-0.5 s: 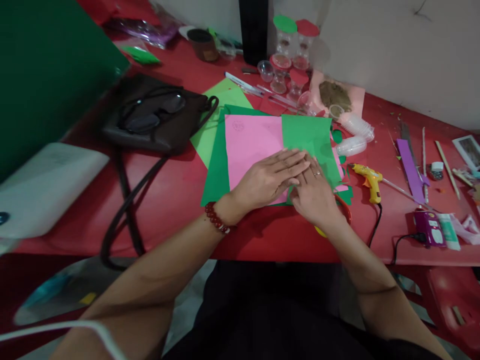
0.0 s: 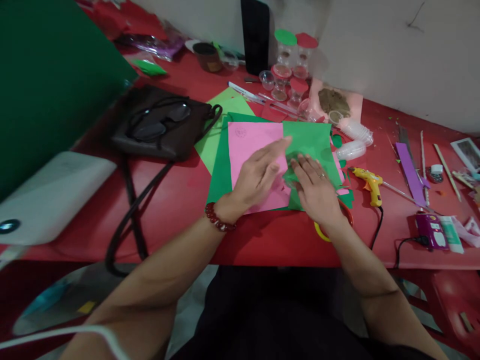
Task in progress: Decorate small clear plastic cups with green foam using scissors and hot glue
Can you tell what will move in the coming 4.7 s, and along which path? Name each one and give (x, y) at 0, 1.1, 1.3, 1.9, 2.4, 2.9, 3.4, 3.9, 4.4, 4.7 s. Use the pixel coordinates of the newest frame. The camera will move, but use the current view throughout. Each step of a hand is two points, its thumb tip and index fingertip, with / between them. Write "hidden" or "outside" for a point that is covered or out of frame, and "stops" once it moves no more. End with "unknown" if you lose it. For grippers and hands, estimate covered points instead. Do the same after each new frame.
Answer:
clear plastic cup hourglass with green foam attached: (300, 170) (300, 160) (302, 160) (286, 151) (294, 159) (293, 154) (298, 156) (296, 162) (298, 160) (300, 162)
left hand: (279, 168)/(294, 145) (294, 182)/(298, 150) (294, 179)/(298, 152) (277, 178)/(286, 151) (294, 183)/(295, 161) (295, 170)/(294, 163) (297, 171)/(291, 160) (291, 171)/(290, 154) (297, 177)/(282, 140) (263, 161)/(269, 131)
right hand: (299, 182)/(286, 162) (301, 179)/(317, 143) (300, 180)/(320, 143) (306, 181)/(319, 148) (300, 174)/(300, 164) (297, 175)/(301, 163) (317, 166)/(318, 161) (302, 183)/(310, 149) (307, 170)/(308, 160) (306, 170)/(312, 165)

